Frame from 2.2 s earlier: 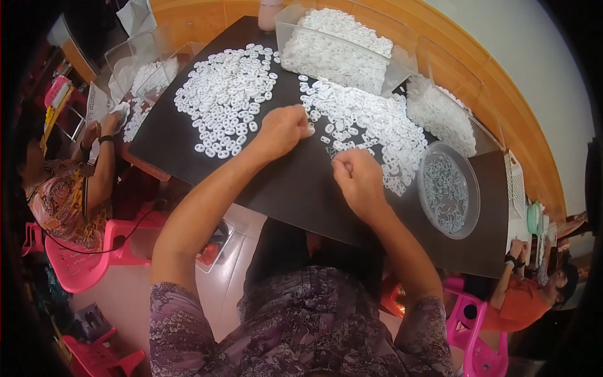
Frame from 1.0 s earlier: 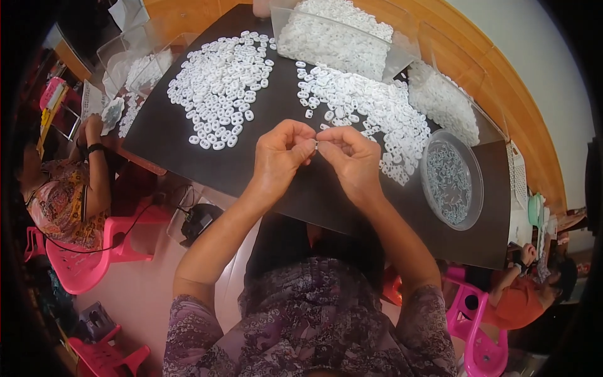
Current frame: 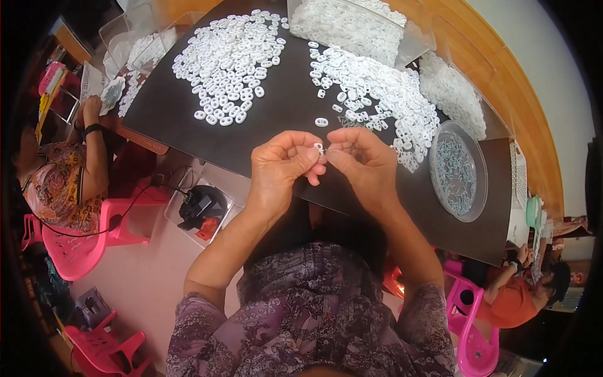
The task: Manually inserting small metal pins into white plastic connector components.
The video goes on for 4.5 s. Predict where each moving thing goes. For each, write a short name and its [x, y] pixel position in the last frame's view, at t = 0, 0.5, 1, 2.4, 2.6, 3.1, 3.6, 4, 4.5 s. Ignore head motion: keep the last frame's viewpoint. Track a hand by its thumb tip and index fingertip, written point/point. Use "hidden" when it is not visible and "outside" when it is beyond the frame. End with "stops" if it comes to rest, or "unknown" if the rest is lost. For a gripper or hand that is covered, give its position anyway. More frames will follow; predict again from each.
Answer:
small white plastic insert: [318, 148] [316, 153] [315, 154] [295, 141] [297, 143] [313, 150] [314, 155] stops
white oval two-hole plastic housing: [321, 122] [321, 122] [321, 122] [321, 121] [320, 122] [327, 138] [323, 142] [320, 144] [318, 149]
small metal pin: [326, 150] [322, 155] [320, 157] [303, 140] [305, 143] [320, 148] [319, 152] [317, 152] hidden
left hand: [316, 147]/[320, 143] [316, 154]/[318, 147] [315, 157]/[317, 150] [294, 141]/[298, 137] [296, 142]/[299, 139] [314, 149]/[317, 144] [315, 153]/[317, 150] [313, 154]/[316, 150] [316, 156]/[317, 139]
right hand: [332, 153]/[331, 139] [329, 159]/[328, 142] [327, 160]/[326, 143] [325, 119]/[323, 111] [325, 125]/[322, 118] [335, 138]/[330, 130] [331, 145]/[327, 136] [329, 149]/[324, 139] [331, 151]/[325, 143]

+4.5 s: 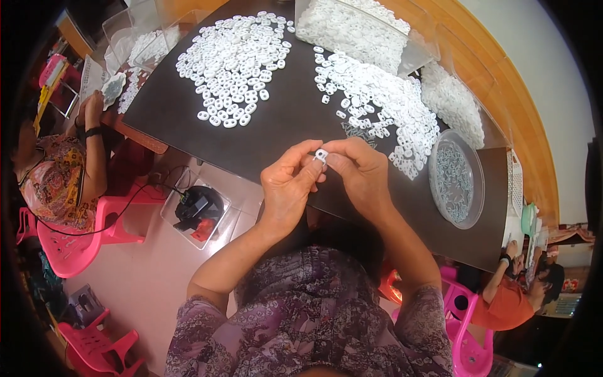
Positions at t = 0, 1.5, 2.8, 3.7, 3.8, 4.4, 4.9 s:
small white plastic insert: [318, 160] [326, 169] [319, 170] [317, 176] [318, 177] [322, 172] hidden
white oval two-hole plastic housing: [321, 155] [325, 163] [319, 167] [317, 173] [318, 174] [324, 170] hidden
left hand: [320, 161]/[321, 144] [319, 166]/[322, 152] [313, 170]/[314, 159] [305, 175]/[312, 165] [306, 176]/[313, 167] [312, 166]/[318, 163] [318, 163]/[321, 151]
right hand: [334, 157]/[328, 149] [327, 175]/[333, 157] [316, 176]/[327, 160] [317, 175]/[322, 166] [318, 176]/[323, 168] [319, 178]/[330, 164] [431, 118]/[433, 109]

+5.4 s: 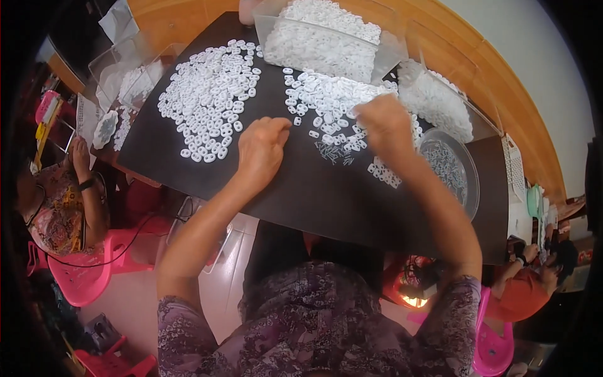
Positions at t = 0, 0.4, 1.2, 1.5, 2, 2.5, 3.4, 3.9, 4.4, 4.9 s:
small white plastic insert: hidden [301, 122] [290, 141] [286, 158] [284, 161] [282, 163] [290, 183] [289, 186] stops
left hand: [284, 133]/[287, 126] [295, 127]/[299, 122] [287, 133]/[289, 137] [282, 150]/[284, 154] [279, 154]/[283, 156] [275, 156]/[280, 157] [290, 183]/[295, 180] [290, 187]/[293, 186] [286, 192]/[288, 190] [287, 192]/[287, 190]
right hand: [366, 116]/[364, 110] [315, 134]/[320, 134] [338, 149]/[339, 147] [335, 162]/[337, 156] [326, 159]/[327, 156] [313, 156]/[316, 155] [305, 183]/[304, 175] [301, 188]/[301, 181] [299, 190]/[299, 182] [298, 191]/[297, 184]

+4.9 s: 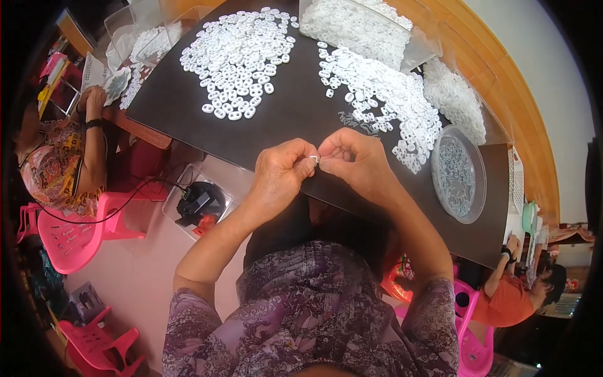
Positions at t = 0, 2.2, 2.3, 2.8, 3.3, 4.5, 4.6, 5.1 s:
small white plastic insert: [313, 158] hidden [304, 133] [309, 133] [306, 139] [308, 140] [309, 139] [316, 145]
white oval two-hole plastic housing: hidden hidden hidden [329, 123] [319, 133] [313, 137] [313, 136] [316, 140]
small metal pin: [318, 159] hidden [312, 132] [316, 132] [312, 138] hidden hidden hidden
right hand: [324, 161]/[324, 154] [347, 97]/[351, 95] [346, 99]/[349, 96] [336, 120]/[330, 115] [325, 132]/[322, 124] [320, 148]/[318, 132] stops

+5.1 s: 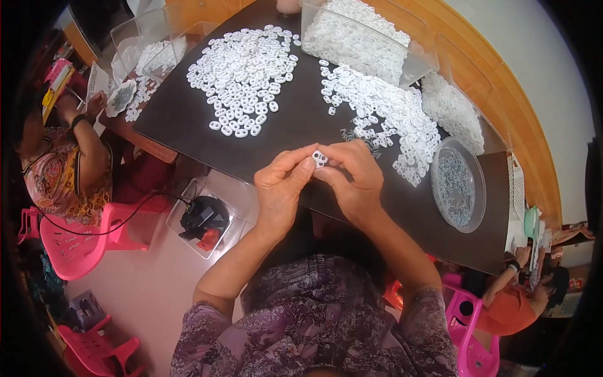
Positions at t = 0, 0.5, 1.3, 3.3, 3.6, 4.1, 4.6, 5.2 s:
white oval two-hole plastic housing: [319, 157] [316, 162] [312, 167] hidden hidden hidden hidden hidden
small white plastic insert: [332, 110] [332, 110] [332, 110] hidden [322, 128] hidden hidden hidden
left hand: [311, 161]/[315, 148] [309, 166]/[312, 151] [304, 166]/[307, 157] [329, 117]/[325, 113] [322, 129]/[314, 130] [308, 140]/[306, 138] [325, 246]/[328, 241] [327, 244]/[326, 242]
right hand: [324, 168]/[323, 149] [318, 174]/[321, 156] [314, 175]/[316, 159] [478, 89]/[481, 84] [406, 123]/[405, 117] [372, 127]/[370, 120] [402, 166]/[399, 157] [420, 182]/[419, 175]

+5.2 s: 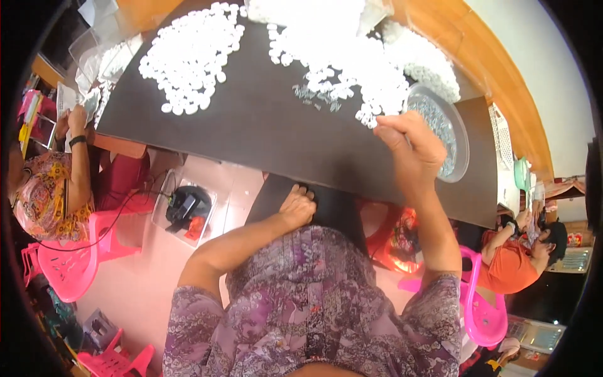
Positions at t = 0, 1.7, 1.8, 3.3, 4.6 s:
small white plastic insert: hidden [272, 105] [274, 107] [269, 119] [262, 109]
small metal pin: hidden [288, 115] [288, 116] [283, 127] [278, 117]
left hand: [308, 212]/[306, 210] [279, 111]/[283, 108] [281, 112]/[285, 109] [277, 128]/[278, 120] [271, 119]/[273, 111]
right hand: [387, 129]/[384, 120] [297, 117]/[295, 108] [296, 118]/[294, 109] [289, 126]/[288, 117] [284, 115]/[283, 110]

